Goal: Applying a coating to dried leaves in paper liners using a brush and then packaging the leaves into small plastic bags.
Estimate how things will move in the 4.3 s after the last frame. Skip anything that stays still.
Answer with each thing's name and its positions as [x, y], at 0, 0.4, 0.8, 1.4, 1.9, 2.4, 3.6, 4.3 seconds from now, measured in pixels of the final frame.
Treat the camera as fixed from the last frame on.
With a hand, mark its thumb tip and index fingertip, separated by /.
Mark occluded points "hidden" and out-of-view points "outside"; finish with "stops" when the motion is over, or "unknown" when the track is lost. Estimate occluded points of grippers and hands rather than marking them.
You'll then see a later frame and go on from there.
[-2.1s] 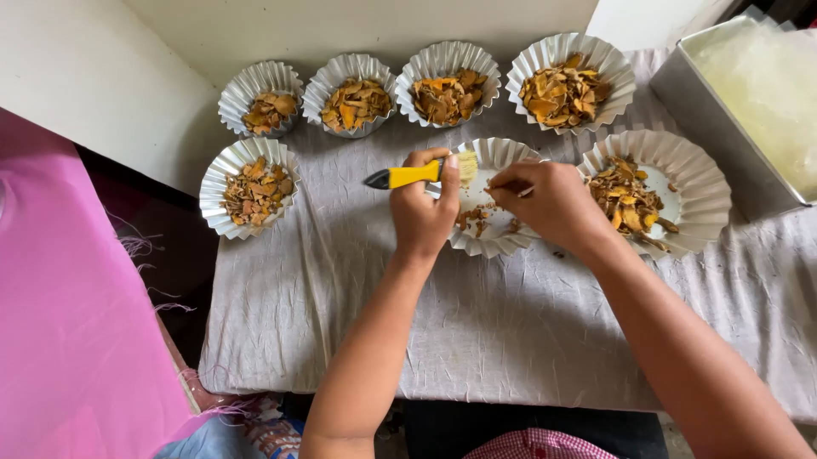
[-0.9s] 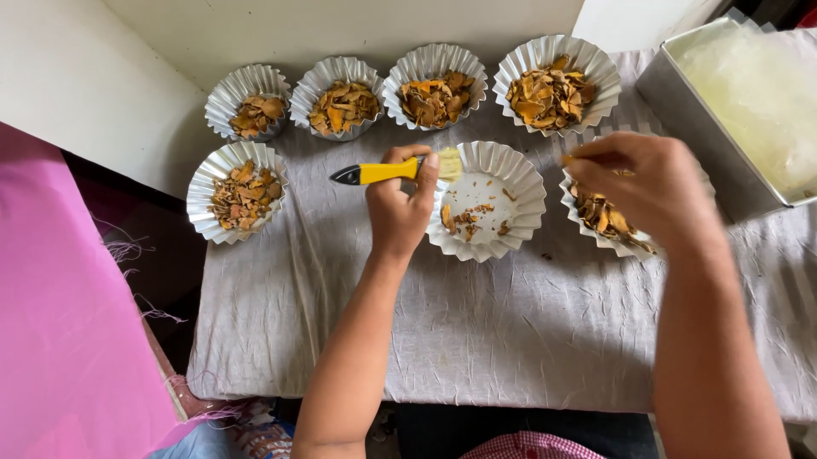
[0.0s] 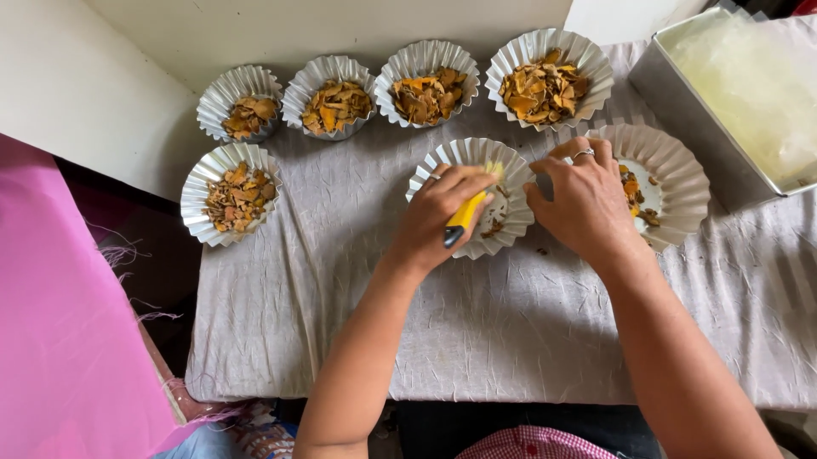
yellow-handled paintbrush: [472, 204] [454, 204] [458, 210] [388, 164] [391, 164] [388, 166] [428, 184] [381, 171]
left hand: [488, 198]/[498, 183] [487, 207]/[492, 192] [481, 219]/[482, 215] [419, 148]/[420, 143] [419, 148]/[420, 140] [416, 149]/[419, 140] [453, 188]/[456, 190] [404, 153]/[407, 154]
right hand: [533, 188]/[538, 171] [534, 189]/[540, 175] [535, 191]/[543, 179] [471, 236]/[472, 205] [454, 230]/[450, 214] [494, 177]/[488, 166] [631, 169]/[627, 157] [452, 228]/[443, 215]

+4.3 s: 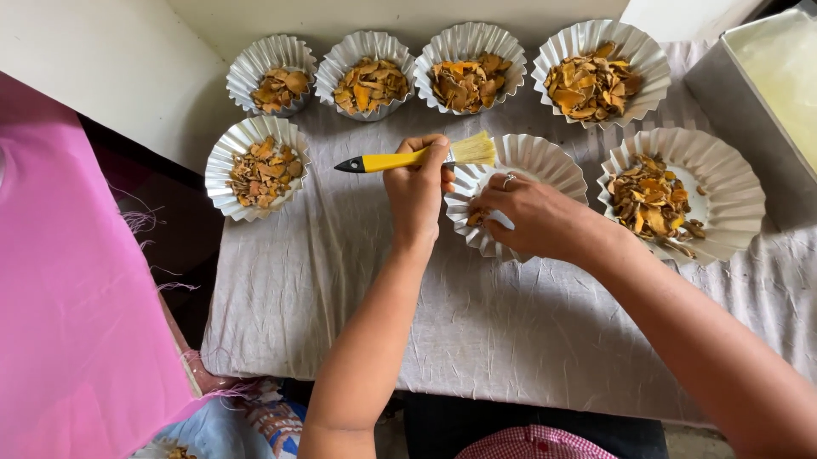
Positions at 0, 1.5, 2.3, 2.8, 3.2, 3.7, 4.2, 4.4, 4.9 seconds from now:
yellow-handled paintbrush: [416, 158] [417, 159] [418, 160] [418, 159] [412, 157] [443, 177] [432, 159] [435, 160] [439, 170]
left hand: [443, 141]/[445, 143] [445, 142]/[445, 144] [447, 142]/[447, 145] [448, 143]/[448, 145] [439, 138]/[438, 139] [490, 165]/[490, 160] [469, 147]/[468, 150] stops
right hand: [484, 223]/[475, 209] [478, 228]/[474, 218] [491, 226]/[490, 222] [491, 229]/[488, 231] [504, 216]/[496, 180] [541, 183]/[536, 166] [674, 193]/[677, 184] [697, 174]/[682, 151] [513, 217]/[510, 214]

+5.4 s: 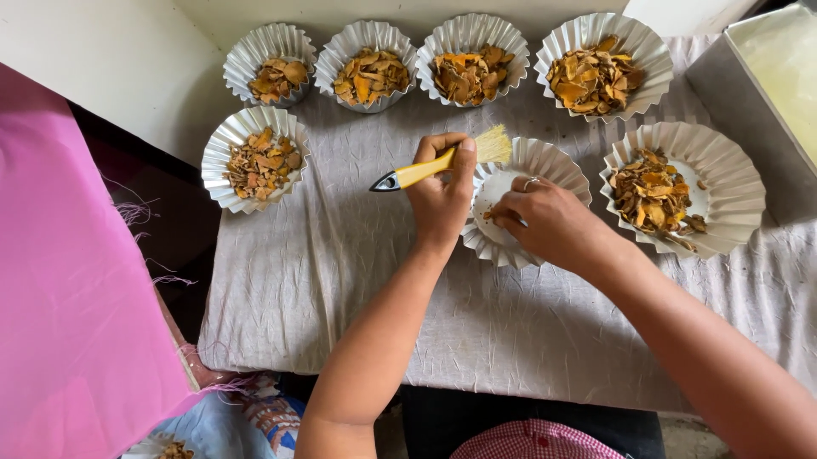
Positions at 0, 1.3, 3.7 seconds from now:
yellow-handled paintbrush: [442, 163] [431, 157] [261, 122]
nearly empty fluted metal tin: [521, 201] [521, 201] [784, 326]
left hand: [472, 142]/[467, 141] [461, 143]/[460, 148] [271, 106]/[231, 94]
right hand: [499, 221]/[499, 216] [623, 174]/[621, 168] [708, 387]/[733, 347]

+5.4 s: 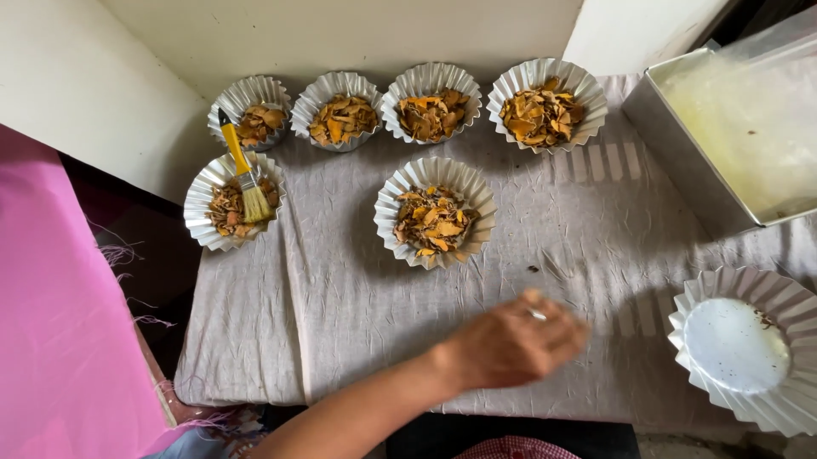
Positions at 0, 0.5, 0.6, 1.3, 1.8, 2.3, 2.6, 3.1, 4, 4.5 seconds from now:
fluted metal tin of dried leaves: [435, 212] [435, 212] [435, 212] [435, 212] [435, 212] [435, 212] [435, 212] [435, 212] [487, 205] [490, 205]
small clear plastic bag: hidden hidden hidden [570, 218] [556, 202] [559, 208] [539, 225] [542, 224] [560, 183] [561, 189]
left hand: [563, 332]/[585, 325] [692, 363]/[698, 374] [699, 366]/[709, 379] [513, 222]/[511, 174] [525, 240]/[520, 191] [529, 250]/[520, 205] [554, 280]/[528, 217] [513, 232]/[517, 255] [532, 255]/[515, 256] [493, 230]/[467, 203]

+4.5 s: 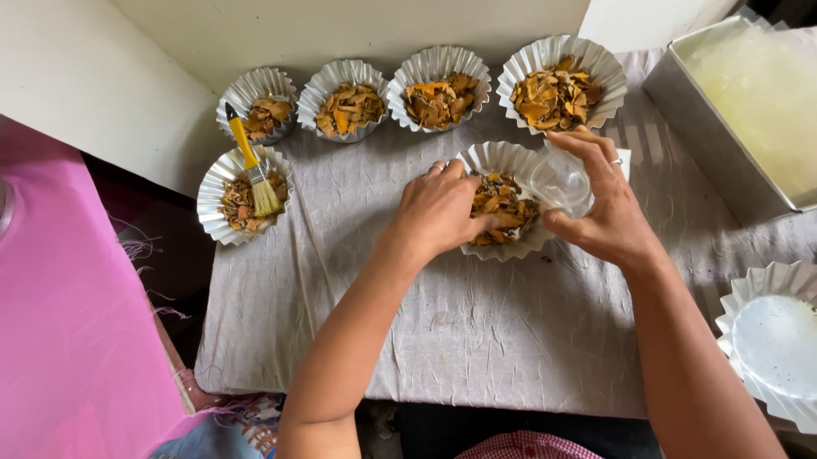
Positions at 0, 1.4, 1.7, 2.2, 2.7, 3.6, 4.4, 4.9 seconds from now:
small clear plastic bag: [568, 181] [559, 193] [560, 193] [570, 174] [562, 185] [558, 188] [551, 192] [561, 179]
left hand: [498, 224]/[472, 196] [518, 194]/[514, 167] [524, 195]/[525, 166] [485, 228]/[491, 184] [514, 219]/[504, 175] [490, 186]/[489, 175] [545, 169]/[538, 147] [459, 217]/[470, 192]
right hand: [547, 215]/[551, 138] [527, 234]/[534, 145] [525, 232]/[535, 143] [550, 213]/[571, 128] [544, 224]/[553, 137] [542, 226]/[554, 140] [510, 230]/[555, 132] [526, 214]/[577, 122]

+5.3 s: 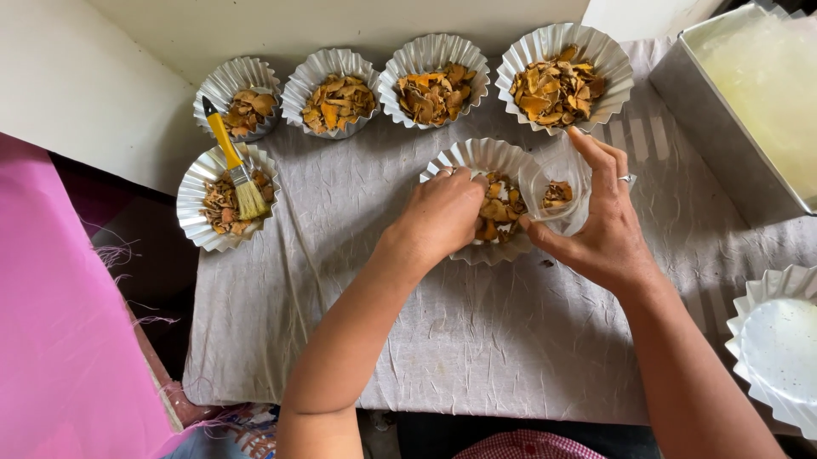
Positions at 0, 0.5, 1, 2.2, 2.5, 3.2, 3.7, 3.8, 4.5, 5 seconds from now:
small clear plastic bag: [558, 189] [559, 188] [559, 188] [544, 198] [556, 187] [548, 196] [546, 197] stops
left hand: [470, 222]/[470, 200] [470, 225]/[491, 197] [479, 207]/[467, 202] [510, 177]/[511, 157] [457, 224]/[462, 183] [460, 220]/[475, 196] [456, 210]/[477, 190] [462, 214]/[473, 190] [520, 173]/[518, 142] [524, 181]/[528, 157]
right hand: [523, 226]/[573, 128] [523, 228]/[573, 131] [525, 232]/[570, 133] [524, 237]/[555, 145] [527, 227]/[565, 137] [519, 234]/[555, 139] [519, 237]/[551, 142] [520, 236]/[551, 142] [499, 237]/[555, 141] [503, 239]/[558, 140]

